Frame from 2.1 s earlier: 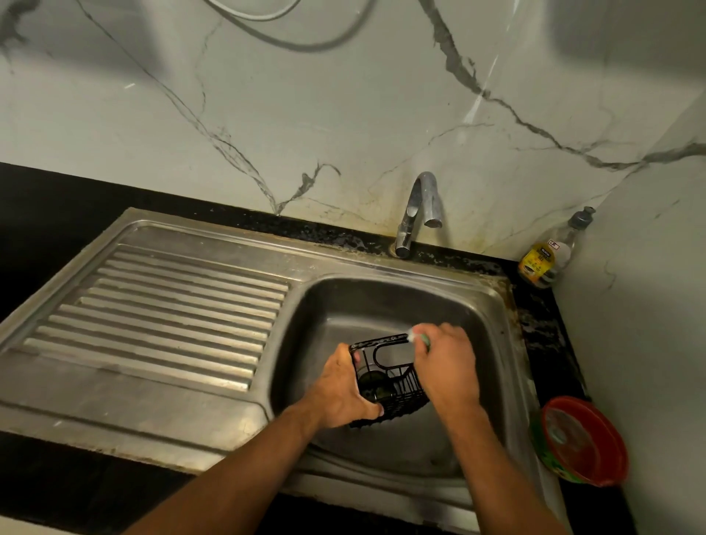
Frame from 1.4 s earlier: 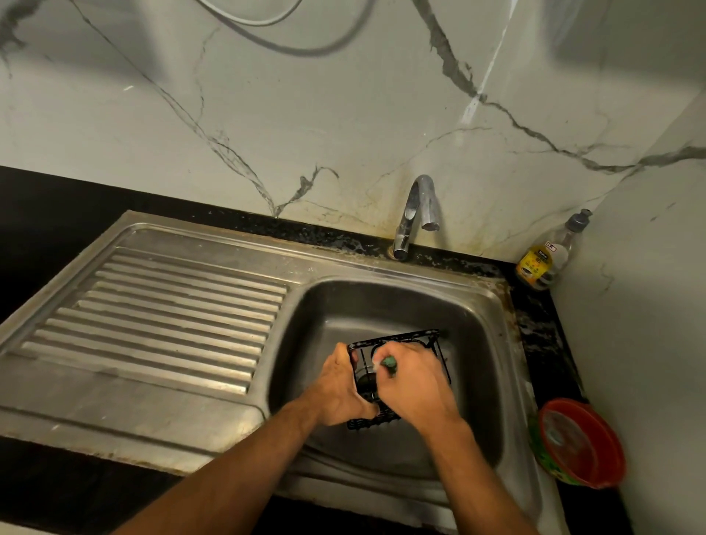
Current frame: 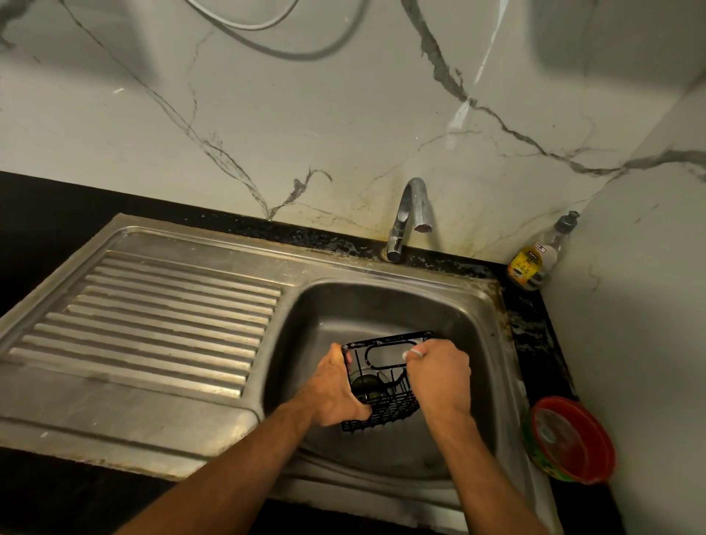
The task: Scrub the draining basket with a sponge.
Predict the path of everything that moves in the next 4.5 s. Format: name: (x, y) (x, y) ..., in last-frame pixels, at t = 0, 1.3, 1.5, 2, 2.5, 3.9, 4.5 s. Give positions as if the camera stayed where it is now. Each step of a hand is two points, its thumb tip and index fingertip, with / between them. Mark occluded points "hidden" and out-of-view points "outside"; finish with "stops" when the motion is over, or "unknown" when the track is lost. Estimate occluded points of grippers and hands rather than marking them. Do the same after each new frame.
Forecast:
small green sponge: (410, 355) (376, 388) (363, 371) (365, 362) (394, 366) (392, 374) (413, 380)
right hand: (412, 350)/(406, 355) (370, 391)/(363, 388) (359, 370)/(357, 369) (364, 359)/(357, 351) (391, 367)/(388, 367) (384, 366)/(384, 366) (413, 384)/(409, 374)

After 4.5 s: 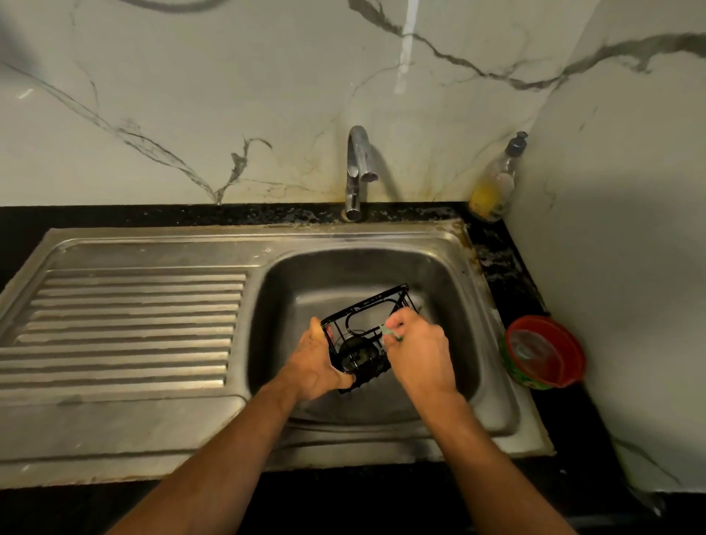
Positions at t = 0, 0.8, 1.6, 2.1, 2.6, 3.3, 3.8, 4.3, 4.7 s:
black wire draining basket: (368, 336) (359, 339) (366, 335) (363, 334) (364, 331) (355, 334) (349, 348) (345, 349) (351, 344)
small green sponge: (389, 331) (396, 323) (395, 301) (393, 303) (406, 323) (352, 331) (308, 337) (312, 349) (326, 370)
left hand: (354, 382)/(330, 336) (353, 388)/(325, 342) (348, 380)/(327, 337) (347, 382)/(325, 338) (347, 373)/(326, 332) (312, 308)/(326, 312) (293, 345)/(302, 351) (298, 350)/(303, 356) (292, 363)/(304, 358)
right hand: (390, 335)/(384, 327) (404, 317)/(403, 314) (399, 294)/(401, 290) (397, 294)/(392, 290) (408, 309)/(401, 305) (342, 337)/(341, 337) (316, 339)/(302, 322) (307, 352)/(315, 355) (323, 374)/(314, 371)

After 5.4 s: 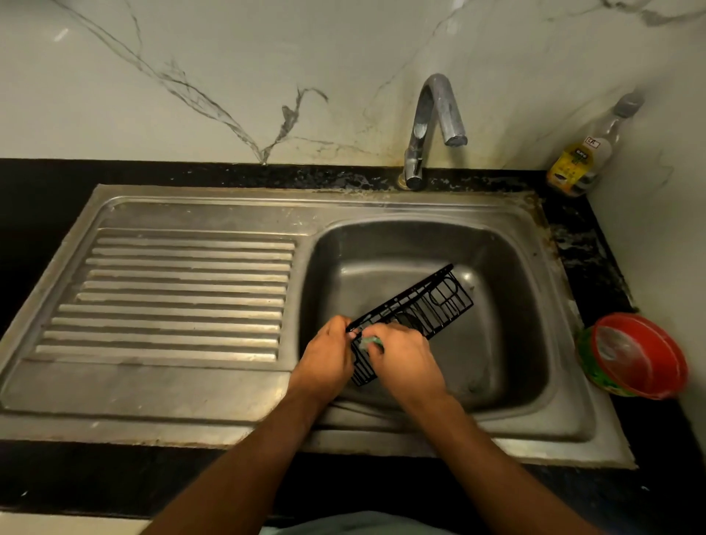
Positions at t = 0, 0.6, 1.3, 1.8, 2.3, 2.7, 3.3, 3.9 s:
small green sponge: (371, 342) (377, 335) (398, 357) (386, 313) (371, 318) (393, 344) (385, 318) (390, 321)
left hand: (352, 334)/(352, 334) (353, 344)/(358, 323) (346, 348)/(352, 323) (351, 349)/(354, 316) (352, 349)/(353, 315) (346, 348)/(353, 315) (358, 347)/(358, 318) (355, 346)/(354, 328)
right hand: (371, 341)/(362, 337) (373, 336)/(366, 328) (388, 357)/(384, 358) (395, 318)/(383, 310) (385, 319)/(372, 311) (398, 345)/(388, 348) (389, 319)/(387, 317) (399, 328)/(393, 330)

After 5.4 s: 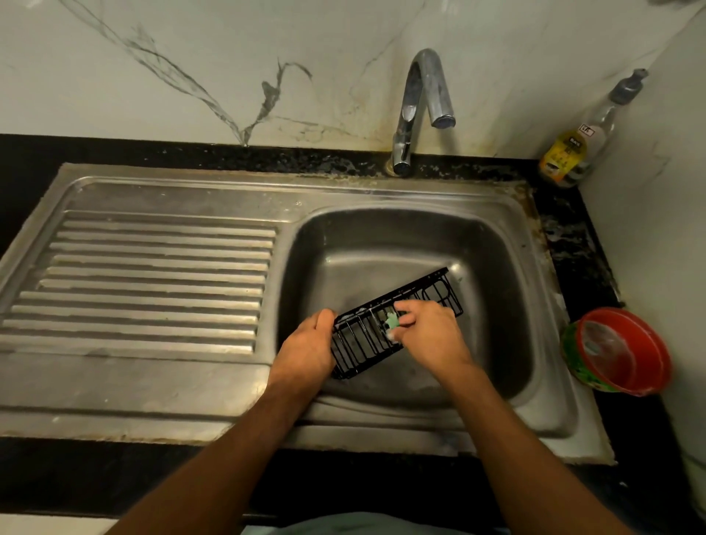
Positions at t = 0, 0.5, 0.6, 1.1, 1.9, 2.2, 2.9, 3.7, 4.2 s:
small green sponge: (393, 322) (392, 310) (385, 314) (382, 314) (400, 308) (402, 314) (406, 306) (430, 317) (432, 341)
right hand: (392, 334)/(395, 304) (392, 313)/(384, 308) (393, 318)/(381, 314) (400, 327)/(385, 333) (406, 316)/(397, 311) (397, 313)/(404, 326) (411, 309)/(404, 305) (426, 319)/(431, 331) (435, 343)/(421, 338)

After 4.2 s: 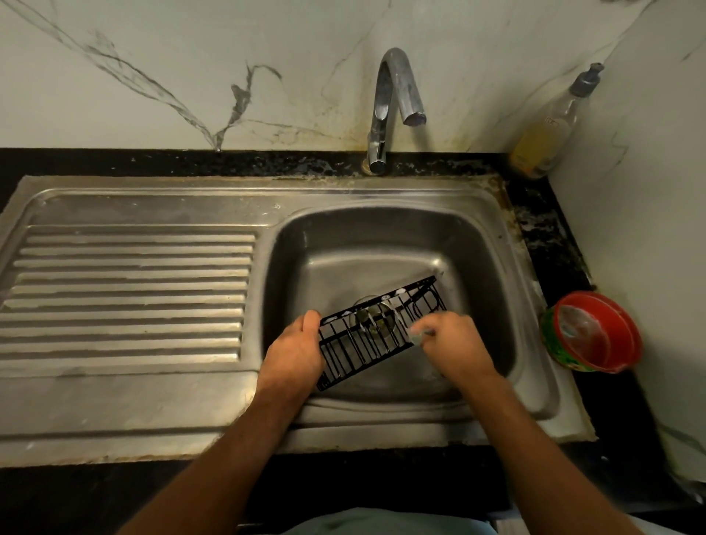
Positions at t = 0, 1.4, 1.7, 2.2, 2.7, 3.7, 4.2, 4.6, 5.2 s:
small green sponge: (418, 335) (419, 303) (430, 333) (431, 309) (432, 309) (444, 309) (359, 307) (436, 280) (437, 284)
right hand: (421, 337)/(407, 333) (420, 308)/(415, 295) (431, 334)/(425, 330) (434, 310)/(436, 317) (435, 313)/(434, 313) (444, 310)/(439, 301) (361, 301)/(355, 296) (440, 279)/(438, 274) (443, 289)/(437, 281)

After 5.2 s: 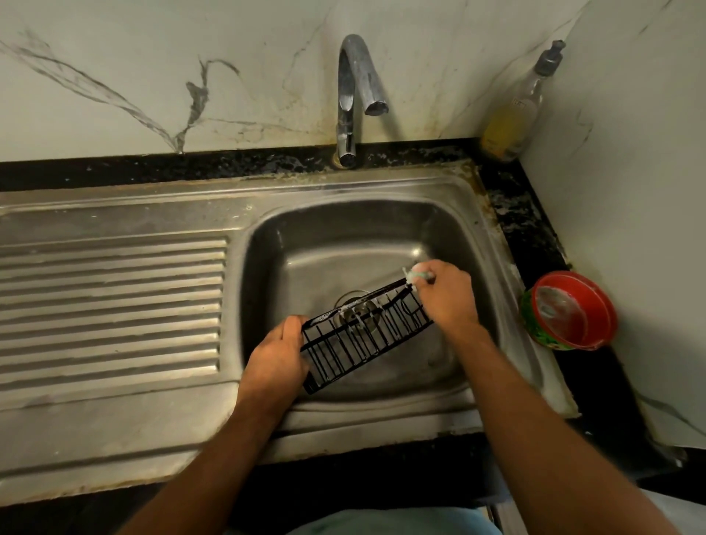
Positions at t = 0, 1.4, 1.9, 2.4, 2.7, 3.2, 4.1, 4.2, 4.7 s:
black wire draining basket: (364, 334) (349, 318) (349, 319) (350, 319) (349, 322) (346, 319) (340, 315) stops
small green sponge: (417, 276) (315, 330) (315, 319) (297, 315) (333, 278) (390, 250) (348, 295) (350, 288) (329, 311)
left hand: (301, 350)/(303, 323) (287, 310)/(284, 315) (289, 310)/(284, 315) (289, 316)/(284, 321) (292, 312)/(287, 314) (291, 310)/(290, 314) (274, 306)/(279, 301) (275, 307)/(280, 301) (319, 324)/(261, 281)
right hand: (423, 280)/(417, 272) (332, 330)/(322, 320) (331, 313)/(314, 314) (311, 318)/(287, 319) (342, 283)/(333, 274) (400, 255)/(387, 246) (357, 296)/(348, 280) (355, 294)/(346, 280) (333, 318)/(318, 299)

